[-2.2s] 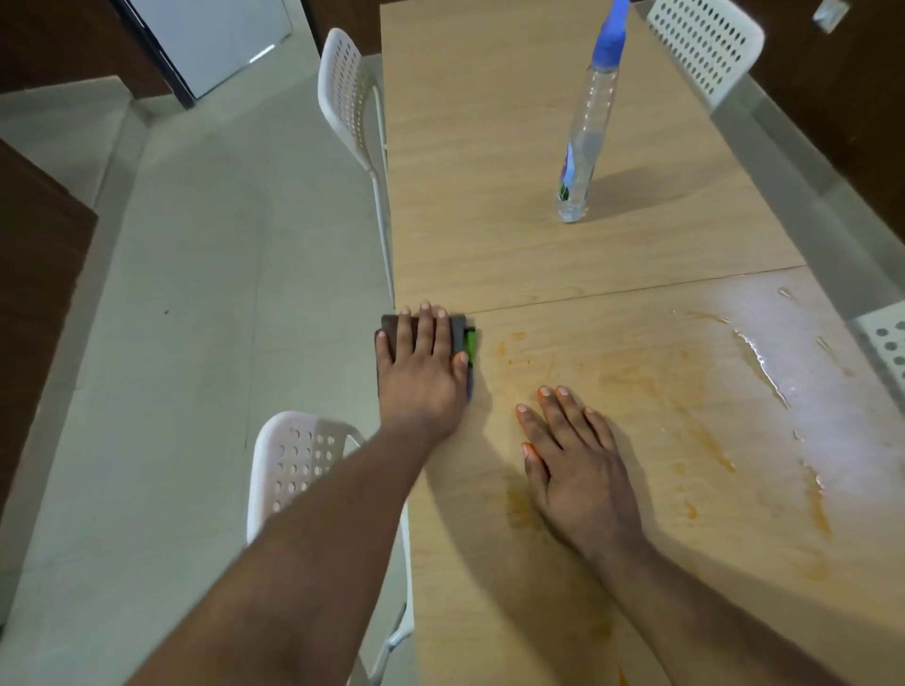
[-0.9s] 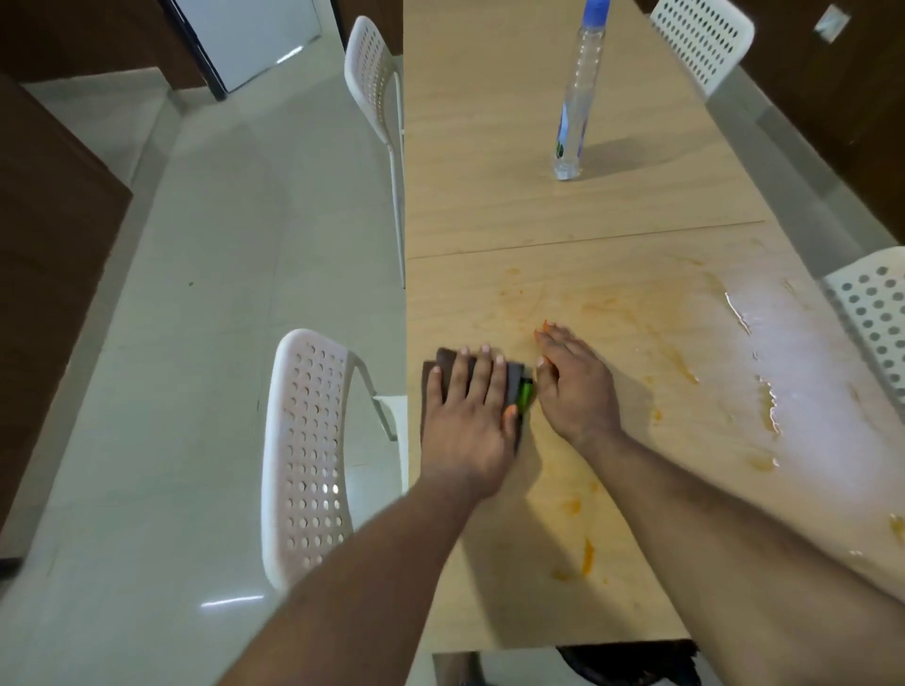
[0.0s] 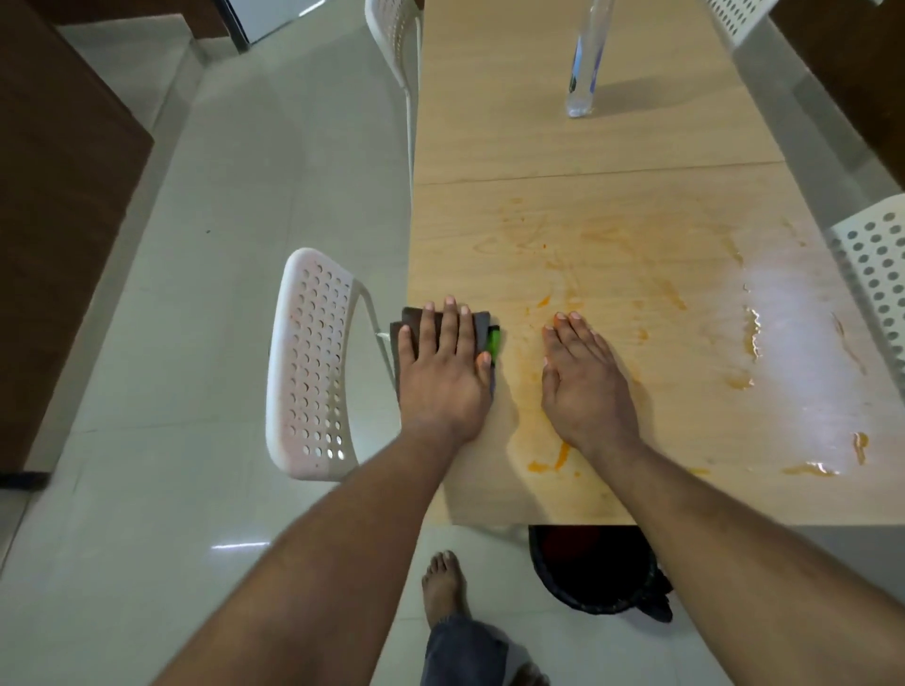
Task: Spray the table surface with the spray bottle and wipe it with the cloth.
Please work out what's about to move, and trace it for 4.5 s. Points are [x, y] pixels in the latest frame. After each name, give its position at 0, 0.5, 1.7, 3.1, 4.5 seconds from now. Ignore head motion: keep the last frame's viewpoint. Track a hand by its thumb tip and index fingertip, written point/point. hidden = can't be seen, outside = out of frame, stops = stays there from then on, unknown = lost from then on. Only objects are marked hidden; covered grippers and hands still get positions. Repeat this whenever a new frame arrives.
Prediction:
dark grey folded cloth with green patch: [445, 352] [439, 365] [449, 245] [493, 219] [445, 338]
left hand: [478, 352]/[456, 310] [473, 362]/[449, 320] [478, 239]/[460, 208] [522, 219]/[509, 186] [473, 344]/[461, 301]
right hand: [551, 362]/[554, 329] [550, 362]/[555, 327] [553, 251]/[551, 235] [554, 254]/[552, 235] [556, 301]/[551, 279]

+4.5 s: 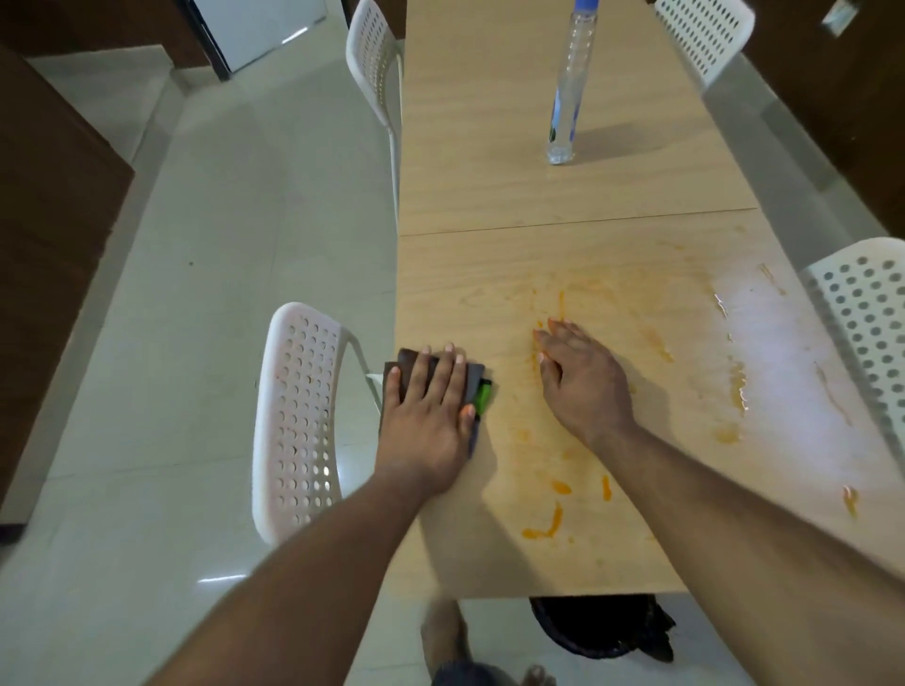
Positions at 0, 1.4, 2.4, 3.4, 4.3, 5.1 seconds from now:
dark grey folded cloth with green patch: [436, 397] [481, 565] [504, 579] [593, 577] [613, 578] [777, 571]
left hand: [464, 405]/[451, 358] [521, 560]/[482, 503] [550, 591]/[520, 522] [521, 456]/[529, 403] [529, 466]/[550, 407] [776, 446]/[783, 398]
right hand: [546, 357]/[541, 333] [565, 450]/[558, 416] [566, 450]/[555, 418] [555, 544]/[622, 548] [591, 545]/[641, 553] [741, 544]/[810, 553]

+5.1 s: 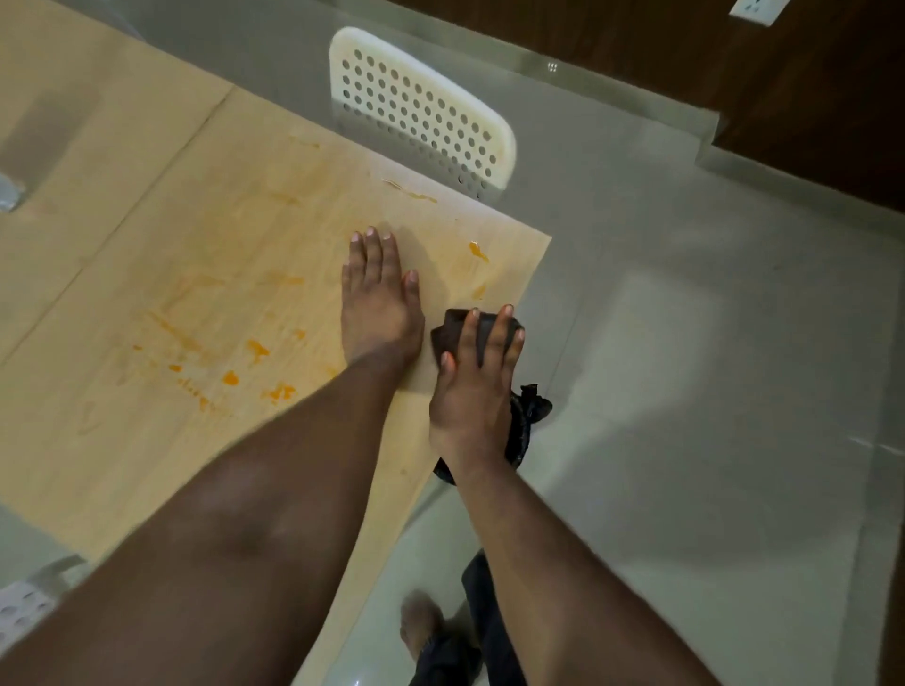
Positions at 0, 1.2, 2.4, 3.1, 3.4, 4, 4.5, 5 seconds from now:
dark grey folded cloth with green patch: [478, 345] [514, 262] [459, 202] [447, 198] [506, 229] [496, 221] [400, 177] [313, 136]
left hand: [405, 269]/[377, 231] [411, 267]/[372, 232] [383, 257]/[334, 232] [375, 261]/[324, 238] [376, 258]/[325, 237] [377, 260]/[326, 241] [347, 239]/[288, 216] [259, 198]/[203, 201]
right hand: [449, 355]/[480, 313] [486, 291]/[478, 249] [444, 224]/[425, 184] [434, 213]/[416, 180] [502, 240]/[489, 203] [477, 241]/[473, 196] [378, 193]/[367, 154] [296, 153]/[282, 120]

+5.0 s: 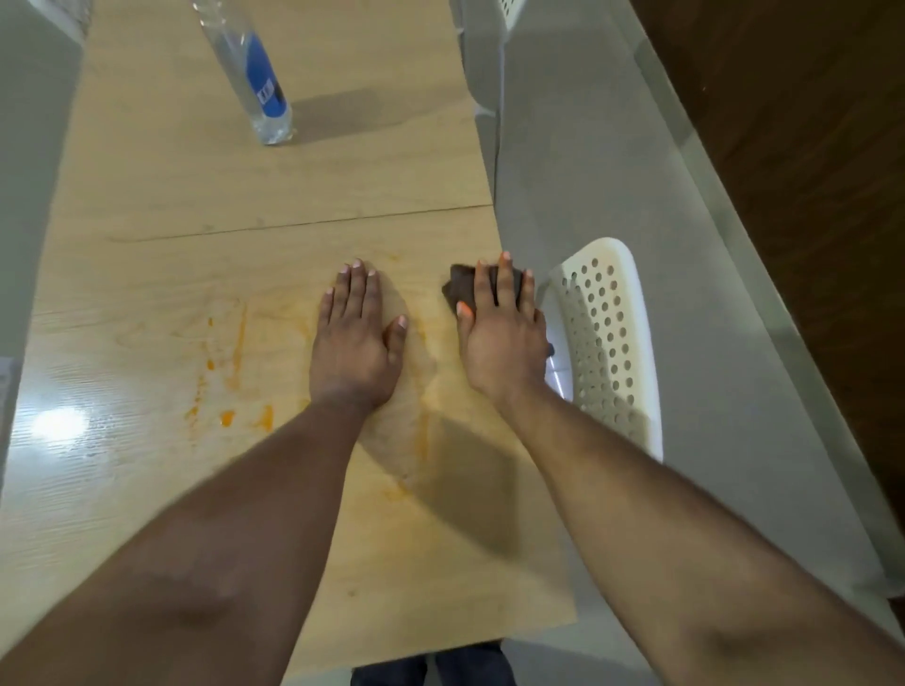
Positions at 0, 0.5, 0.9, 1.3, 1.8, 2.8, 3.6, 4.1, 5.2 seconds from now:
dark grey folded cloth with green patch: [495, 304] [496, 297] [489, 282] [477, 228] [476, 228] [518, 464] [499, 503] [493, 465] [465, 285]
left hand: [398, 314]/[365, 272] [396, 308]/[362, 267] [394, 309]/[360, 267] [394, 309]/[360, 266] [394, 308]/[361, 267] [383, 344]/[364, 300] [358, 417]/[339, 366] [356, 416]/[336, 365] [343, 330]/[318, 285]
right hand: [466, 306]/[488, 268] [468, 296]/[489, 259] [467, 295]/[477, 258] [456, 235]/[468, 202] [455, 234]/[465, 202] [491, 487]/[491, 429] [462, 515]/[475, 457] [457, 470]/[470, 416] [433, 295]/[438, 253]

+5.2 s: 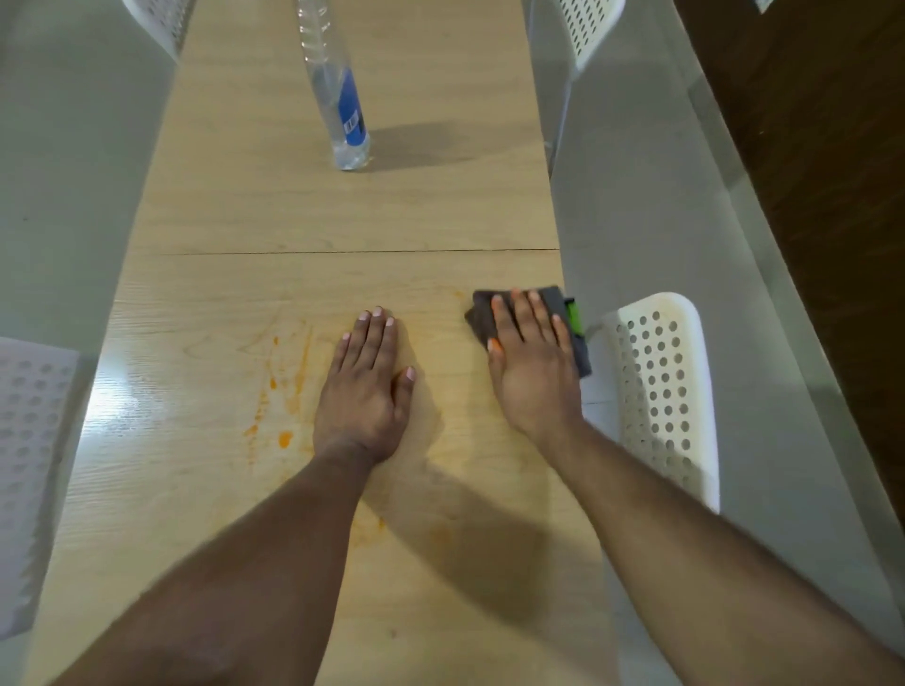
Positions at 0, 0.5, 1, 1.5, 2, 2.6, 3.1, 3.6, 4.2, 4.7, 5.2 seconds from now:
dark grey folded cloth with green patch: [529, 332] [527, 322] [510, 357] [487, 390] [499, 451] [486, 608] [462, 596] [467, 497] [449, 364] [453, 297] [457, 293]
left hand: [404, 366]/[384, 317] [400, 365]/[381, 317] [398, 364]/[382, 317] [395, 367]/[382, 320] [405, 374]/[393, 330] [354, 512]/[345, 452] [350, 511]/[343, 450] [350, 507]/[341, 446] [330, 399]/[319, 345] [329, 391]/[316, 339] [327, 389]/[314, 337]
right hand: [496, 340]/[504, 297] [497, 333]/[500, 292] [485, 381]/[477, 335] [458, 417]/[451, 367] [468, 470]/[467, 417] [453, 633]/[453, 565] [423, 620]/[430, 553] [426, 513]/[434, 455] [415, 377]/[419, 331] [419, 310]/[422, 269] [425, 308]/[424, 267]

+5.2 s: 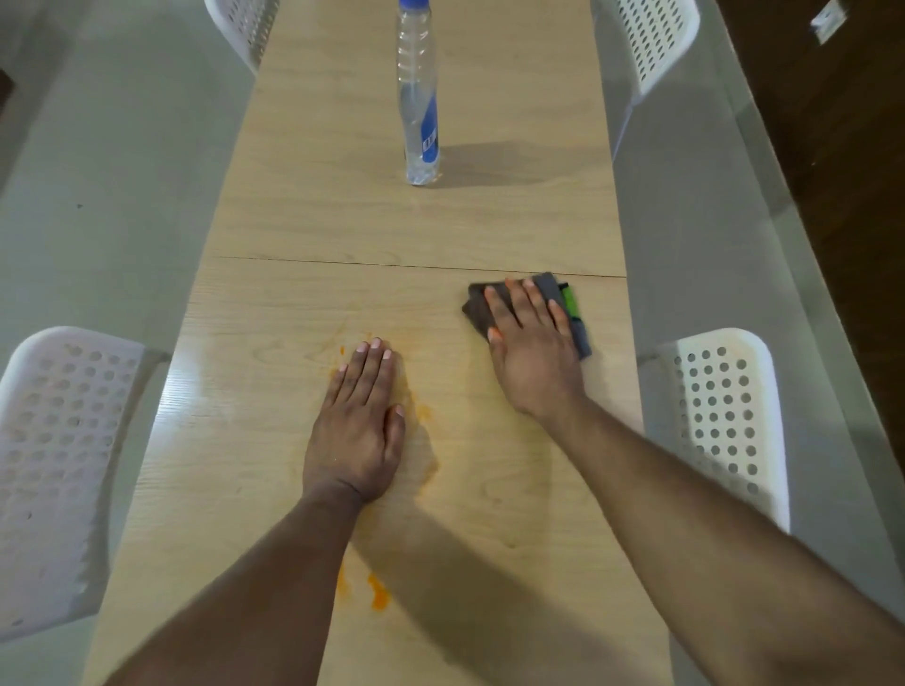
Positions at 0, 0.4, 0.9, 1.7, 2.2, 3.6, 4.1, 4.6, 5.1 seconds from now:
dark grey folded cloth with green patch: [527, 317] [483, 410] [469, 449] [507, 643] outside [428, 306] [441, 293] [427, 421] [385, 575]
left hand: [395, 404]/[384, 350] [392, 404]/[383, 351] [385, 414]/[380, 359] [336, 541]/[334, 476] [330, 541]/[327, 475] [317, 387]/[310, 343] [317, 385]/[309, 339] [310, 388]/[306, 340] [298, 428]/[303, 378]
right hand: [495, 329]/[495, 288] [455, 441]/[441, 390] [434, 472]/[432, 417] [473, 666]/[471, 598] outside/[405, 643] [394, 320]/[400, 279] [409, 306]/[412, 268] [403, 450]/[391, 401] [346, 606]/[341, 543]

